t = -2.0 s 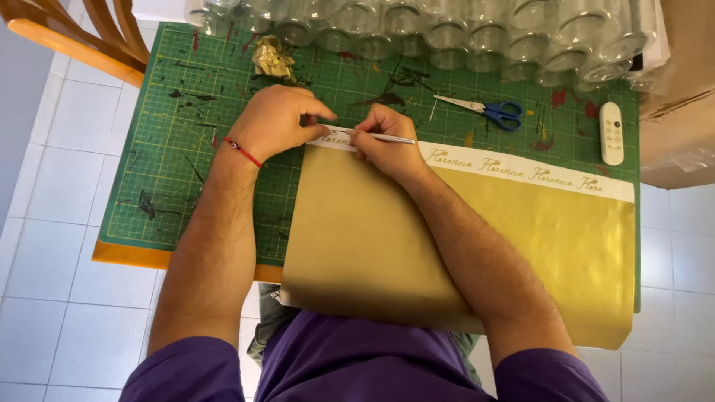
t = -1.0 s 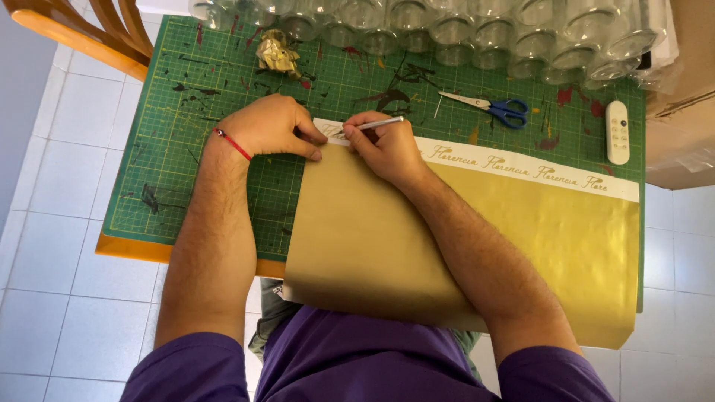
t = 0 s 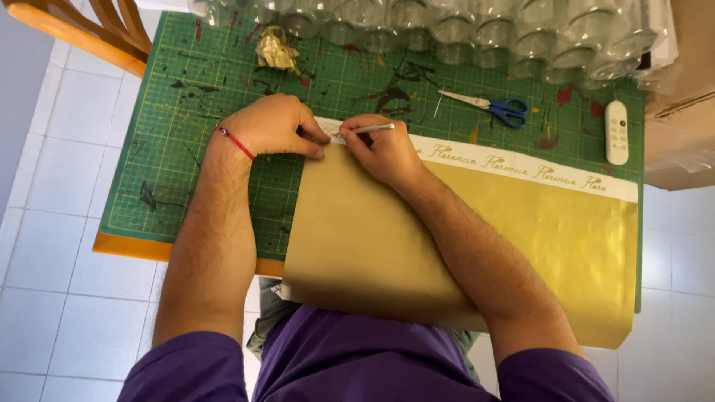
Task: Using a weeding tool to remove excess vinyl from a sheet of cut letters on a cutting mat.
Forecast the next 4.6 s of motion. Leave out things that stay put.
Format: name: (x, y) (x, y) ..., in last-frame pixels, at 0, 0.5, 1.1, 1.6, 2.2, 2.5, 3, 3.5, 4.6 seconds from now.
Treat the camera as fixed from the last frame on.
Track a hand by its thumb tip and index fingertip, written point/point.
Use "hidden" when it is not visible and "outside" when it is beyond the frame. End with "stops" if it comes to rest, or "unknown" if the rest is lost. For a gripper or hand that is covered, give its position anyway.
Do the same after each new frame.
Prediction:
silver weeding tool: (365, 130) (377, 117) (362, 130) (376, 119) (363, 131) (376, 120) (387, 109) (387, 115) (375, 122)
left hand: (323, 159)/(326, 145) (324, 160)/(325, 146) (324, 158)/(324, 145) (323, 157)/(324, 144) (323, 156)/(324, 145) (322, 156)/(323, 145) (331, 131)/(336, 125) (328, 132)/(326, 132) (330, 136)/(326, 135)
right hand: (346, 133)/(343, 129) (349, 124)/(348, 125) (346, 132)/(342, 128) (349, 124)/(346, 125) (346, 131)/(342, 128) (347, 126)/(345, 128) (357, 114)/(355, 119) (360, 117)/(359, 122) (351, 129)/(353, 130)

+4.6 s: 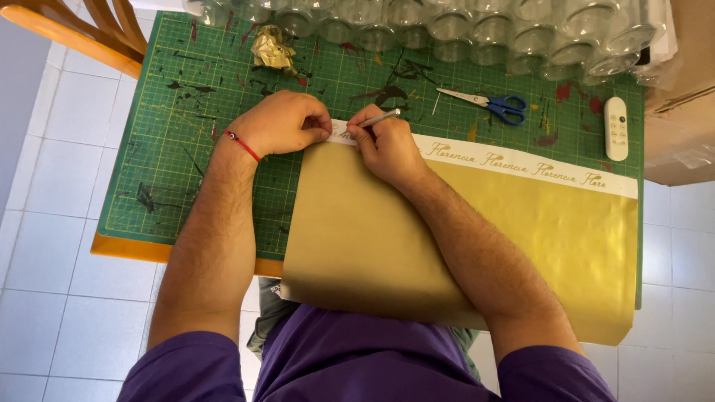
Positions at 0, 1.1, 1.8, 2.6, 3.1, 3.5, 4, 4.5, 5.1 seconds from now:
silver weeding tool: (372, 121) (381, 114) (374, 122) (377, 117) (375, 118) (389, 108) (400, 101) (438, 97) (399, 126)
left hand: (327, 135)/(323, 134) (330, 146)/(326, 135) (331, 145)/(326, 136) (330, 145)/(327, 135) (331, 145)/(327, 135) (334, 137)/(330, 128) (341, 128)/(338, 125) (337, 129)/(339, 130) (352, 140)/(347, 137)
right hand: (348, 128)/(350, 128) (355, 121)/(354, 126) (349, 129)/(351, 130) (353, 126)/(353, 128) (349, 127)/(352, 129) (361, 113)/(358, 117) (371, 104)/(368, 108) (401, 100)/(401, 101) (375, 129)/(375, 132)

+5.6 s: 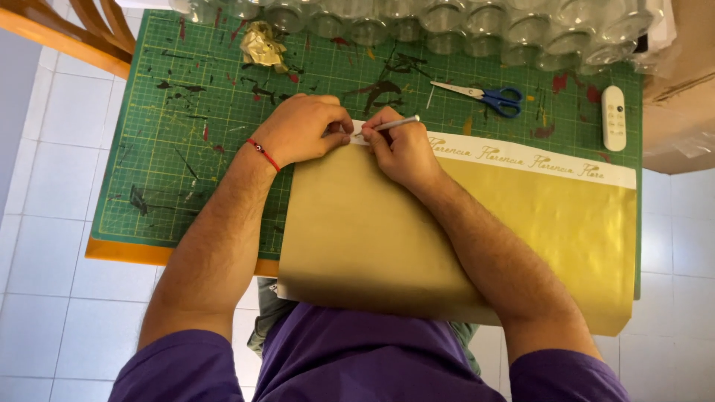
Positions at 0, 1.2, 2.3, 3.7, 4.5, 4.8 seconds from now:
silver weeding tool: (389, 125) (446, 91) (426, 121) (428, 118) (436, 110) (428, 122)
left hand: (347, 139)/(343, 134) (355, 131)/(349, 130) (377, 136)/(370, 132) (375, 140)/(374, 129) (383, 137)/(380, 133) (374, 129)/(373, 125)
right hand: (365, 131)/(366, 131) (416, 91)/(410, 98) (401, 126)/(404, 128) (399, 124)/(402, 129) (407, 116)/(406, 123) (395, 130)/(398, 133)

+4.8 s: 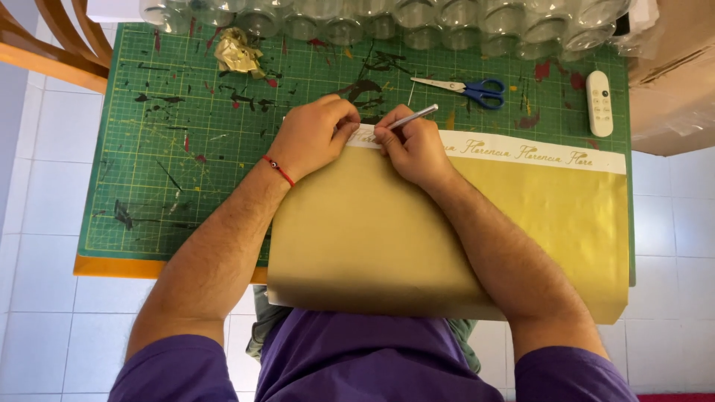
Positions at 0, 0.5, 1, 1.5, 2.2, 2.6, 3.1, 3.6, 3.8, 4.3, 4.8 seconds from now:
right hand: (375, 128)/(379, 131) (372, 131)/(378, 132) (370, 135)/(375, 136) (378, 124)/(379, 130) (371, 133)/(375, 136) (374, 130)/(378, 133) (373, 133)/(377, 134) (371, 136)/(376, 137) (376, 127)/(379, 132) (384, 117)/(385, 122) (386, 116)/(387, 121)

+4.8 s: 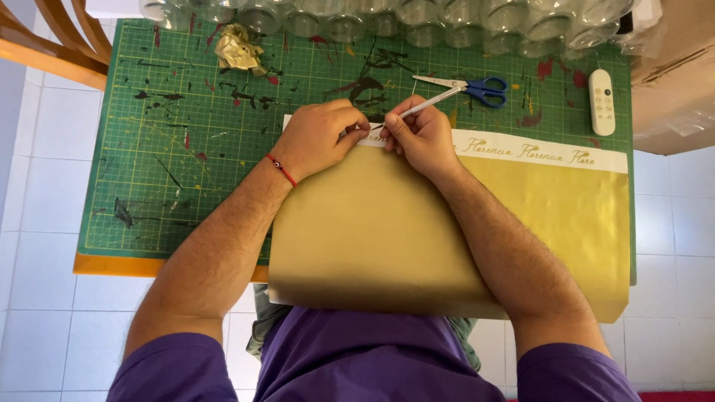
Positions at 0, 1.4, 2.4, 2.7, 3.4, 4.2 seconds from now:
right hand: (388, 114)/(388, 119) (384, 127)/(391, 130) stops

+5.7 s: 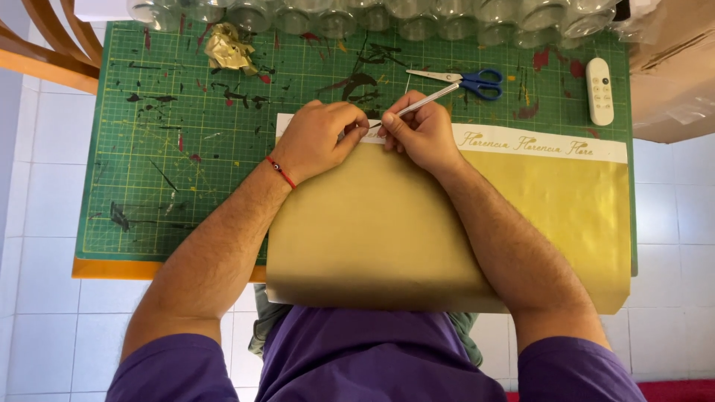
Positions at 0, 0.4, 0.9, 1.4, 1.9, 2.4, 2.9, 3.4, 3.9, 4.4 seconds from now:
silver weeding tool: (419, 104) (455, 89) (444, 119) (434, 120) (427, 126) (429, 125) (428, 126) (435, 118) stops
left hand: (363, 131)/(363, 127) (363, 131)/(359, 128) (358, 142)/(352, 138) (374, 129)/(365, 125) (382, 136)/(375, 131) (384, 135)/(375, 131) (385, 136)/(375, 133) (385, 137)/(375, 132) stops
right hand: (384, 116)/(387, 118) (420, 89)/(419, 96) (405, 128)/(409, 125) (402, 125)/(404, 121) (400, 129)/(404, 131) stops

